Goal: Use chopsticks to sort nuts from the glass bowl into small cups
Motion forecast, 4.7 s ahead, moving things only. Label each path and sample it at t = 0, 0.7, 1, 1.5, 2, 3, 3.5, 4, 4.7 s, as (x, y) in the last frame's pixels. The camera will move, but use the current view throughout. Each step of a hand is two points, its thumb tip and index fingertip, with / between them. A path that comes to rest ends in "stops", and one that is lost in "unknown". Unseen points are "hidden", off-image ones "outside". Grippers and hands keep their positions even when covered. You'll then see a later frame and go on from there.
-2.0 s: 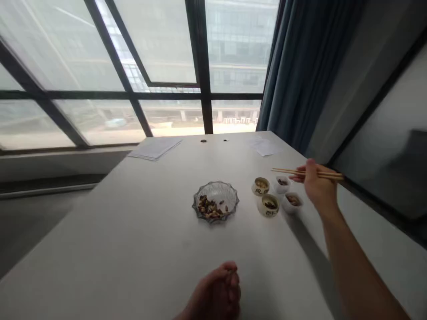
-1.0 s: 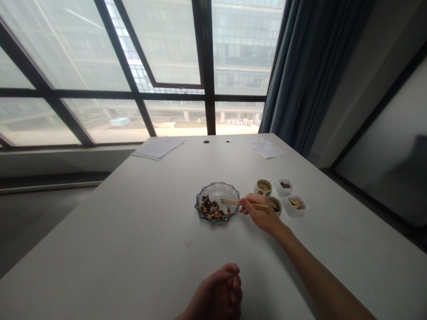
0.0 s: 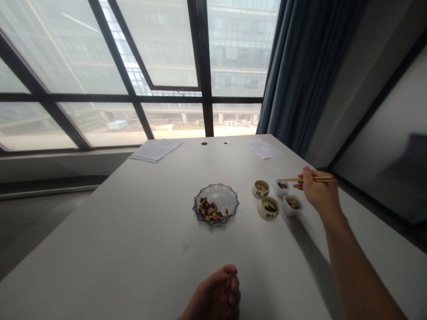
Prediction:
wooden chopsticks: (257, 198) (264, 196) (248, 207) (245, 208) (245, 207) (308, 179) (314, 177) (254, 200) (251, 205)
small dark dried fruit: hidden hidden hidden (223, 209) (223, 209) (274, 180) hidden hidden hidden

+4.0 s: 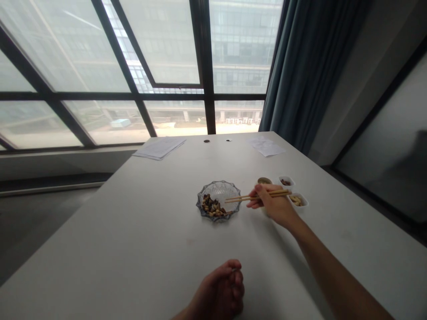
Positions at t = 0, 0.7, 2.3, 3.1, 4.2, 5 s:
wooden chopsticks: (258, 196) (254, 201) (313, 176) (251, 203) (322, 175) (263, 198)
small dark dried fruit: hidden (225, 208) (227, 208) (226, 207) (290, 178) hidden
right hand: (255, 183)/(251, 195) (251, 185)/(248, 200) (311, 162)/(305, 173) (246, 193)/(245, 205) (320, 162)/(314, 173) (254, 189)/(253, 198)

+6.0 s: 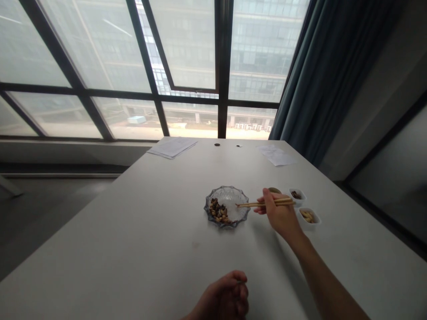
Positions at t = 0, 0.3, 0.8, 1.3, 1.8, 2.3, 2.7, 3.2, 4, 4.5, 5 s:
wooden chopsticks: (266, 204) (333, 191) (336, 191) (264, 208) (257, 213) (327, 189) (333, 191) (266, 208) (259, 212) (301, 195) (285, 201)
small reddish dried fruit: (238, 205) (285, 184) hidden hidden hidden hidden hidden hidden hidden hidden hidden
small dark dried fruit: hidden hidden hidden hidden (227, 208) (279, 180) hidden hidden hidden hidden hidden
small dark dried fruit: hidden hidden hidden hidden hidden hidden hidden hidden (232, 209) (262, 185) hidden
right hand: (261, 188)/(259, 202) (331, 174)/(319, 186) (330, 176)/(325, 185) (259, 197)/(254, 206) (256, 199)/(252, 211) (326, 174)/(317, 185) (327, 176)/(327, 187) (260, 199)/(255, 207) (255, 200)/(250, 209) (296, 181)/(288, 190) unknown

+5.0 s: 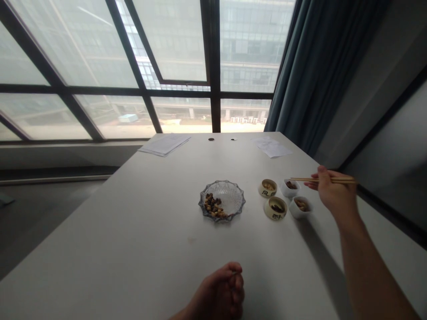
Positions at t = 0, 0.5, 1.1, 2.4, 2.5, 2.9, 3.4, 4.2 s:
wooden chopsticks: (278, 192) (262, 199) (252, 208) hidden hidden (258, 205) (248, 210) (282, 195)

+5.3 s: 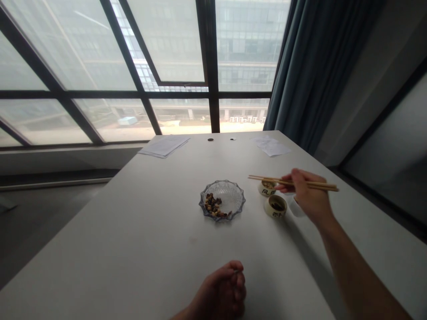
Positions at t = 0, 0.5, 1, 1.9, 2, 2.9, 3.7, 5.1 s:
wooden chopsticks: (294, 183) (251, 208) (257, 203) (328, 176) (328, 177) (252, 204) (251, 204) (287, 188)
right hand: (291, 169)/(283, 179) (248, 195)/(246, 207) (255, 187)/(254, 201) (327, 163)/(323, 173) (325, 162)/(322, 172) (245, 194)/(244, 205) (246, 193)/(244, 205) (275, 174)/(274, 184)

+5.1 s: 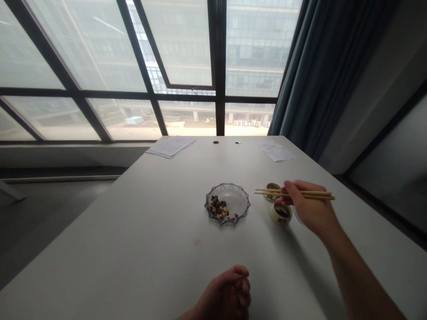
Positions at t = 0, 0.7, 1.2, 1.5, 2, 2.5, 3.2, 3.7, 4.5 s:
wooden chopsticks: (295, 194) (261, 206) (338, 185) (332, 184) (261, 208) (259, 211) (321, 184) (270, 201) (256, 209)
right hand: (283, 180)/(282, 189) (253, 190)/(253, 205) (333, 167)/(324, 181) (326, 168)/(323, 180) (255, 196)/(253, 207) (253, 197)/(251, 210) (318, 167)/(311, 179) (267, 189)/(262, 198) (252, 199)/(252, 211)

